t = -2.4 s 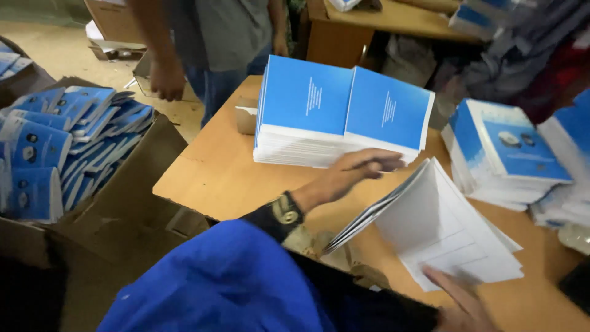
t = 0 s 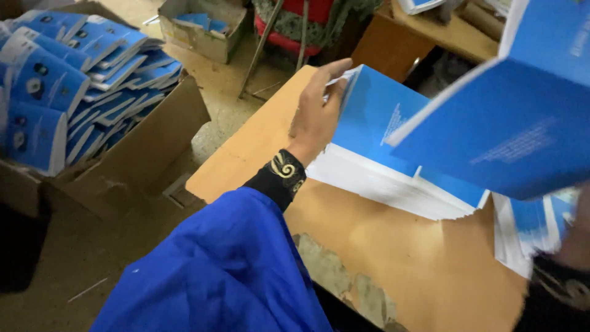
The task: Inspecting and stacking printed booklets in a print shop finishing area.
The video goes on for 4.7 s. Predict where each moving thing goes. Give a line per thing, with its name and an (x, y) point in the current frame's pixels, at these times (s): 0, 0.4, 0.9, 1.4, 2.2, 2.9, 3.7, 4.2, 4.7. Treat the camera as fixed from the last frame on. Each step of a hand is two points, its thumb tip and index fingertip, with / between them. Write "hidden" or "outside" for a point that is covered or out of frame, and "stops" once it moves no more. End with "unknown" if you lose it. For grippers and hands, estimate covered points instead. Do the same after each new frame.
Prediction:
blue-covered booklet: (507, 115) (412, 138) (401, 135) (389, 131) stops
left hand: (341, 83)/(349, 64) (348, 98)/(355, 76) (357, 104)/(357, 77) (358, 103)/(352, 75) (325, 98)/(323, 103) (346, 93)/(346, 79) (340, 93)/(345, 80) stops
right hand: (573, 145)/(567, 153) (468, 111)/(472, 122) (457, 112)/(453, 141) (363, 229)/(360, 234) (347, 206)/(348, 220) (358, 211)/(359, 212) (356, 213)/(356, 212) stops

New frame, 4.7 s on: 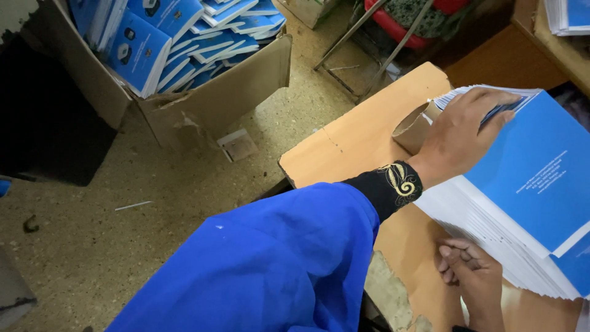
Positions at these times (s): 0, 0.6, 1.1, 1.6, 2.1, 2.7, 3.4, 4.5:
left hand: (508, 114)/(516, 98) (513, 116)/(520, 101) (536, 124)/(546, 112) (554, 135)/(558, 121) (519, 129)/(530, 125) (563, 95)/(522, 14) (575, 118)/(553, 29) (580, 124)/(548, 55)
right hand: (443, 248)/(440, 243) (443, 247)/(440, 243) (452, 255)/(447, 247) (459, 261)/(453, 256) (465, 259)/(460, 252) (454, 252)/(447, 244) (451, 252)/(445, 246) (449, 253)/(442, 245)

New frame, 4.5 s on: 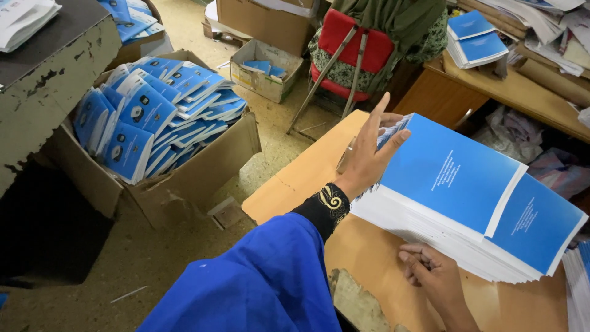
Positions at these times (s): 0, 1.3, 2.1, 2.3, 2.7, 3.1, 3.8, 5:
left hand: (405, 130)/(388, 94) (420, 138)/(407, 106) (415, 135)/(402, 104) (416, 135)/(403, 104) (415, 138)/(401, 104) outside outside/(452, 331) (404, 279)/(407, 287)
right hand: (404, 256)/(399, 251) (407, 254)/(403, 249) outside outside outside outside outside outside

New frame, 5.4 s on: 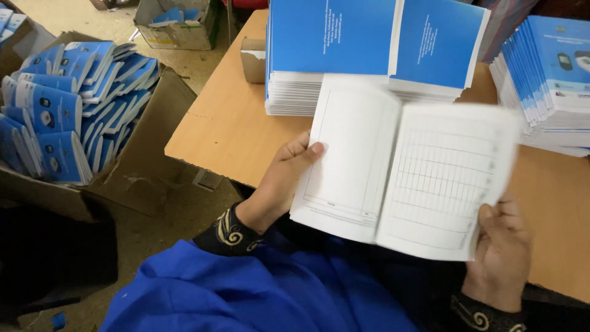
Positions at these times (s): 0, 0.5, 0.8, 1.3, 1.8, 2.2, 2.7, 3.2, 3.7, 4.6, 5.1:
blue-covered booklet: (396, 171) (442, 160) (474, 148) (471, 146) (429, 151) (418, 147) (439, 150) (456, 153) (455, 160) (441, 166) (486, 149)
left hand: (321, 146)/(333, 140) (356, 192)/(360, 159) (350, 178)/(365, 150) (348, 177)/(358, 147) (404, 217)/(406, 173) (414, 227)/(405, 176) (380, 192)/(406, 162) (343, 155)/(348, 117) (343, 217)/(364, 155) (394, 153)/(403, 146) (406, 163)/(421, 154)
right hand: (484, 208)/(489, 193) (446, 206)/(452, 203) (467, 193)/(469, 203) (468, 197)/(468, 200) (439, 221)/(428, 188) (434, 221)/(413, 182) (415, 200)/(422, 192) (480, 191)/(493, 183) (484, 206)/(495, 204) (503, 171)/(487, 173) (529, 98)/(544, 126)

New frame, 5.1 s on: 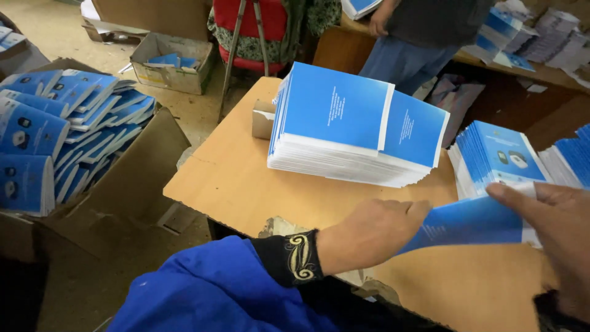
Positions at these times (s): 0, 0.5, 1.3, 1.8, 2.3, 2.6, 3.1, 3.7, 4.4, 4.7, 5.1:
blue-covered booklet: (470, 219) (495, 80) (405, 121) (412, 126) stops
blue-covered booklet: (509, 157) (509, 157) (509, 157) (510, 168) (471, 261) (456, 252) (437, 243) (421, 227) (429, 211) (434, 219) (419, 220)
left hand: (398, 223)/(412, 217) (346, 124)/(351, 105) (341, 137)/(345, 113) (344, 139)/(350, 118) (445, 233)/(480, 223) (412, 219)/(435, 198) (393, 218)/(398, 193) (342, 190)/(352, 182) (361, 223)/(363, 200) (361, 230)/(389, 219) (428, 302)/(417, 246)
right hand: (491, 184)/(501, 205) (535, 112)/(541, 106) (449, 101)/(459, 115) (492, 196)/(503, 195) (508, 280)/(502, 260) (546, 306)/(534, 281) (447, 271)/(443, 246) (485, 267)/(483, 250) (443, 248)/(448, 253) (449, 255)/(439, 243) (435, 277)/(413, 252)

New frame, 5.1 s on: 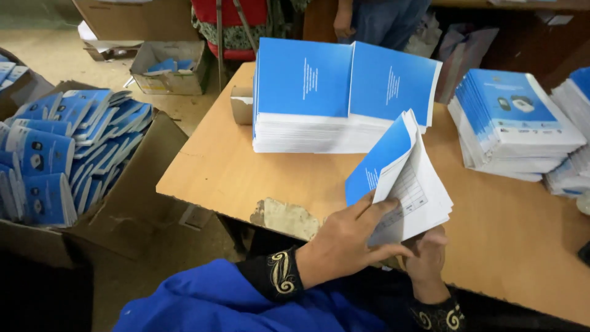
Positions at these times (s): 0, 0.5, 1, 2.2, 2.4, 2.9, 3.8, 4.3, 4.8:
blue-covered booklet: (401, 177) (399, 180) (395, 181) (391, 179) (405, 168) (411, 182) (423, 200) (434, 153) (413, 7)
left hand: (407, 255)/(391, 201) (396, 248)/(392, 204) (397, 249)/(384, 200) (307, 162)/(283, 110) (311, 167)/(297, 125) (331, 225)/(336, 183) (378, 189)/(390, 177) (393, 172)/(393, 155) (243, 59)/(244, 39)
right hand: (431, 233)/(410, 212) (421, 243)/(408, 190) (406, 236)/(394, 205) (458, 200)/(469, 187) (466, 197)/(481, 180) (434, 211)/(447, 198) (457, 168)/(406, 169) (441, 121)/(464, 151) (437, 35)/outside

